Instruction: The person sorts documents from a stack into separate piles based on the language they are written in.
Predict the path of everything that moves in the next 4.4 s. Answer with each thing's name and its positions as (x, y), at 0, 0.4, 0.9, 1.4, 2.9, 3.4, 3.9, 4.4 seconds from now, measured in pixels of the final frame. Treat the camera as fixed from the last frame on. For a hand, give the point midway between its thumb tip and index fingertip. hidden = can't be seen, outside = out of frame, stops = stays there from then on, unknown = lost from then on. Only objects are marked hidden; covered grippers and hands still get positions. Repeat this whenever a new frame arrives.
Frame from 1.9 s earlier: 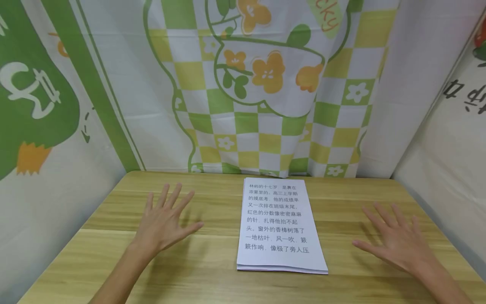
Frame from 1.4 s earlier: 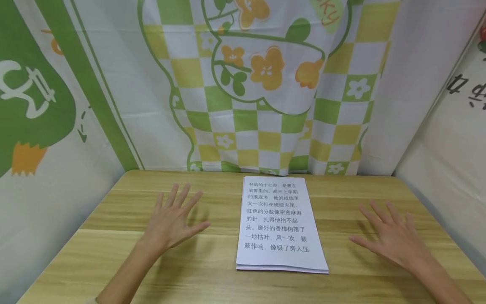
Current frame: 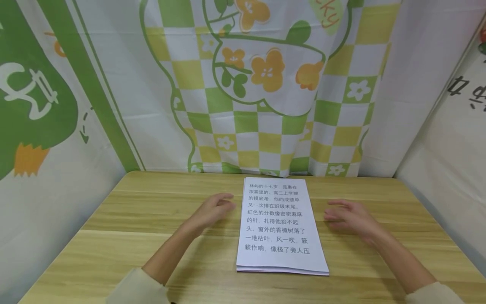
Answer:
white sheet with Chinese text: (279, 220) (279, 220) (279, 220) (279, 220) (281, 219) (279, 219) (270, 219) (260, 216)
left hand: (228, 200) (231, 195) (235, 192) (239, 190) (240, 188) (239, 195) (232, 194) (221, 192)
right hand: (320, 205) (311, 200) (306, 196) (305, 193) (305, 194) (299, 197) (292, 195) (286, 194)

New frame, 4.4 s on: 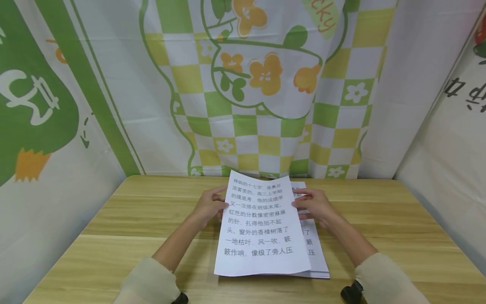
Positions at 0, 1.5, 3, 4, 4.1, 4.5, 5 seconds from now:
white sheet with Chinese text: (260, 219) (225, 220) (196, 219) stops
left hand: (221, 195) (191, 194) (164, 196) (189, 195) (194, 196) (209, 198) (207, 201)
right hand: (286, 196) (256, 198) (228, 202) (260, 198) (268, 196) (290, 196) (300, 196)

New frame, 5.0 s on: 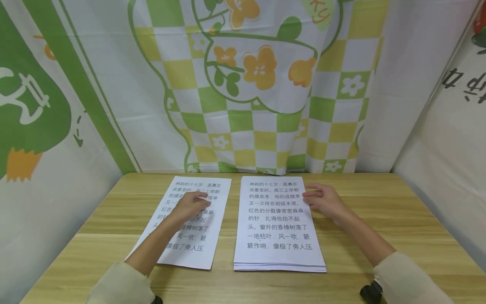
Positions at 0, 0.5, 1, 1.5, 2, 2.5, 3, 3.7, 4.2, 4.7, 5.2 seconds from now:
left hand: (203, 199) (208, 196) (226, 195) (232, 197) stops

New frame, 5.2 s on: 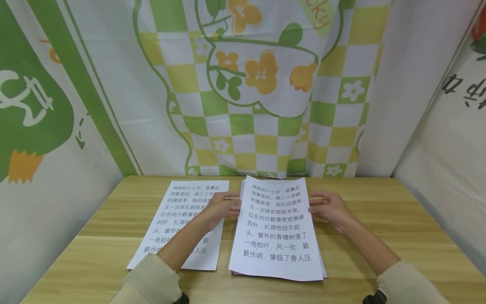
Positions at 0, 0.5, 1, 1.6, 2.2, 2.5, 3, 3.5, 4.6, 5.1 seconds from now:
white sheet with Chinese text: (276, 223) (278, 225) (273, 222) (257, 214) (232, 216) (221, 214) (206, 213) (192, 218) (189, 220) (189, 221)
left hand: (234, 198) (237, 201) (231, 197) (216, 187) (195, 189) (185, 189) (172, 191) (161, 193) (152, 197) (153, 200)
right hand: (301, 200) (301, 200) (296, 195) (282, 187) (260, 188) (251, 187) (238, 189) (224, 192) (220, 196) (219, 196)

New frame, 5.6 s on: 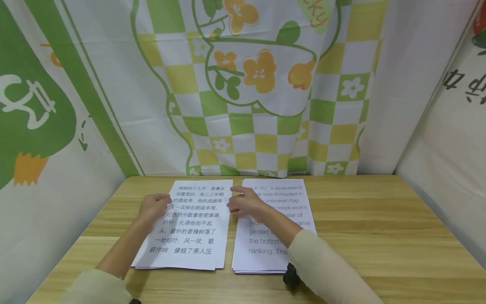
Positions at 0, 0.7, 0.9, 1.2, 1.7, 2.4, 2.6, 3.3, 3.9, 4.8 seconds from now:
left hand: (165, 198) (209, 200) (216, 199) (222, 199) (228, 200) (232, 200) stops
right hand: (223, 196) (266, 195) (278, 194) (292, 194) (305, 194) (304, 195) (305, 194) (306, 193) (304, 196) (302, 199)

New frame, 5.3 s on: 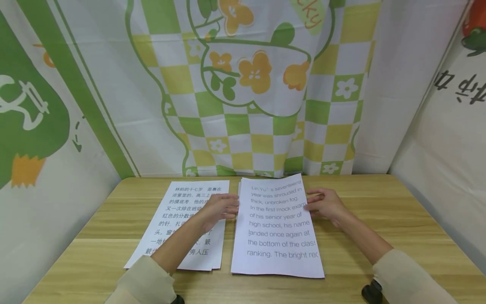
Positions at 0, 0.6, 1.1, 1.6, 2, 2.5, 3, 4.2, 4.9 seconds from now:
white sheet with English text: (275, 222) (274, 219) (274, 215) (277, 221) (282, 220) (305, 218) (333, 215) (359, 220) (358, 220)
left hand: (232, 199) (229, 198) (232, 197) (231, 198) (237, 199) (258, 194) (284, 197) (313, 205) (275, 195)
right hand: (297, 199) (295, 201) (296, 200) (296, 193) (300, 192) (318, 188) (339, 185) (374, 195) (327, 190)

